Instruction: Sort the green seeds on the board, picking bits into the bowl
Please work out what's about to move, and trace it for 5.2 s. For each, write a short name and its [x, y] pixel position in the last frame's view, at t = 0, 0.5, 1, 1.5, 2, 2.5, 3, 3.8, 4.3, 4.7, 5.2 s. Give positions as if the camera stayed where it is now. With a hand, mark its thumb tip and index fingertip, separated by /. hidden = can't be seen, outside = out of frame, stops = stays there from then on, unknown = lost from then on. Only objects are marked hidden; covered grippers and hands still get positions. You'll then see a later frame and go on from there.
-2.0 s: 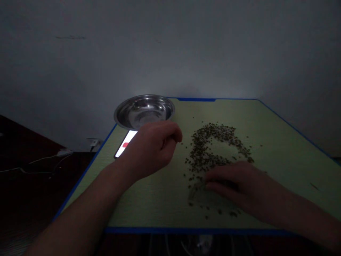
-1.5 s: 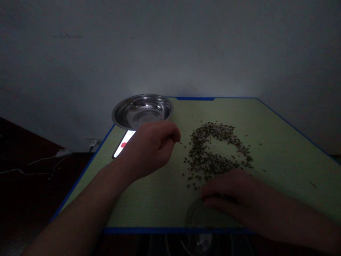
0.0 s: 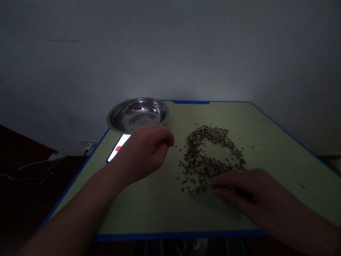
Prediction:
clear plastic protractor: [217, 196] [218, 155] [224, 131] [220, 156] [241, 175] [261, 180] [256, 180] [235, 184] [216, 191] [255, 205] [261, 189]
pile of green seeds: [210, 157] [211, 147] [214, 145] [209, 151] [211, 155] [212, 156] [212, 156] [210, 154] [211, 153] stops
left hand: [162, 144]/[171, 149] [162, 144]/[170, 149] [161, 144]/[169, 149] [161, 145]/[169, 150] [161, 144]/[169, 149] [171, 143]/[173, 144] [176, 145]/[171, 152] stops
right hand: [214, 188]/[210, 194] [219, 150]/[217, 151] [224, 124]/[223, 125] [218, 153]/[214, 153] [240, 165]/[231, 165] [255, 173]/[248, 178] [252, 175]/[246, 179] [231, 175]/[226, 180] [214, 178]/[210, 183] [253, 194]/[247, 201] [256, 179]/[248, 185]

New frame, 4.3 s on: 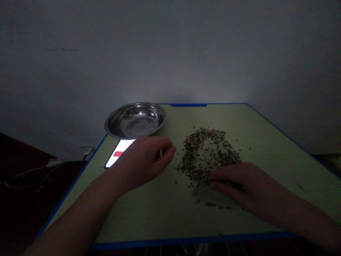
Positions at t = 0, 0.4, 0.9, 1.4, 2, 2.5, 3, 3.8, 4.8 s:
clear plastic protractor: [215, 194] [254, 208] [258, 191] [253, 201] [235, 201] [213, 204] [205, 223] [269, 223] [247, 187]
right hand: [212, 181]/[208, 186] [251, 197]/[245, 204] [253, 182]/[246, 187] [253, 190]/[250, 199] [233, 188]/[229, 193] [209, 192]/[206, 196] [200, 213]/[203, 219] [272, 213]/[262, 211] [240, 177]/[236, 179]

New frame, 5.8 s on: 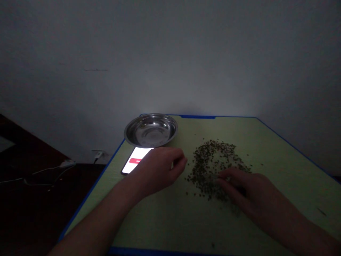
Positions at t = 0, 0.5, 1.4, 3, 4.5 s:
clear plastic protractor: [224, 189] [223, 173] [207, 126] [215, 180] [244, 201]
pile of green seeds: [216, 166] [217, 163] [226, 160] [225, 158] [225, 167]
left hand: [184, 161]/[178, 169] [184, 161]/[178, 169] [168, 160]/[174, 167] [171, 163]/[177, 169] [171, 162]/[177, 169]
right hand: [218, 180]/[218, 186] [223, 166]/[224, 170] [205, 125]/[206, 121] [232, 177]/[214, 181] [241, 198]/[245, 205]

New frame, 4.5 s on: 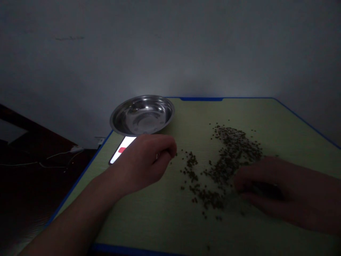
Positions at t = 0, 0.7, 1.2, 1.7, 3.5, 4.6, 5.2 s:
clear plastic protractor: [248, 199] [224, 212] [219, 242] [227, 210] [218, 213] [207, 231] [219, 216]
left hand: [162, 154]/[169, 162] [164, 155]/[170, 163] [166, 156]/[174, 165] [167, 156]/[173, 165] stops
right hand: [245, 195]/[249, 204] [222, 203]/[212, 203] [222, 237]/[205, 229] [223, 201]/[211, 199] [219, 206]/[210, 201] [204, 221]/[199, 226] [220, 204]/[211, 203]

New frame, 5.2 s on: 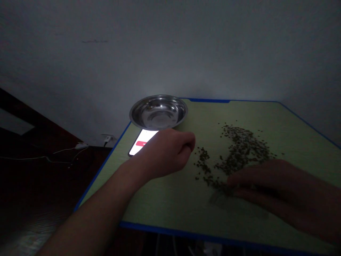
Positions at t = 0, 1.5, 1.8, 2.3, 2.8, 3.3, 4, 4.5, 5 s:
clear plastic protractor: [233, 200] [196, 140] [191, 152] [219, 129] [213, 121] [221, 162] [302, 190] [307, 195] [279, 208]
pile of green seeds: [241, 152] [242, 164] [246, 138] [243, 155] [243, 155] [238, 148] [246, 161] stops
left hand: [185, 148]/[187, 156] [177, 139]/[183, 147] [177, 138]/[183, 146] [178, 141]/[183, 149] [176, 141]/[180, 148] [177, 143]/[181, 150] [180, 143]/[183, 151] stops
right hand: [235, 189]/[224, 190] [202, 134]/[203, 138] [201, 151]/[197, 155] [223, 121]/[219, 124] [212, 117]/[212, 117] [235, 158]/[226, 165] [296, 177]/[283, 177] [304, 182]/[291, 180] [281, 191]/[267, 187]

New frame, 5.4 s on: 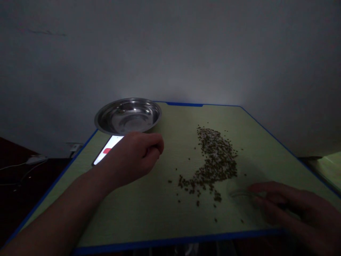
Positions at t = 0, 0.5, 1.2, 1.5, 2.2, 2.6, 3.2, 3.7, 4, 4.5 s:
clear plastic protractor: [253, 207] [230, 213] [220, 212] [216, 213] [201, 232] [213, 205] [214, 173] [207, 202] [206, 189] [209, 195]
pile of green seeds: [215, 160] [215, 159] [215, 159] [215, 159] [214, 160] [214, 159] [215, 152] [208, 152] stops
right hand: [255, 199]/[247, 195] [234, 204]/[224, 200] [221, 194]/[212, 191] [215, 196]/[204, 192] [208, 220]/[194, 213] [218, 191]/[206, 190] [216, 166]/[208, 162] [208, 184]/[196, 182] [208, 174]/[195, 171] [206, 180]/[197, 181]

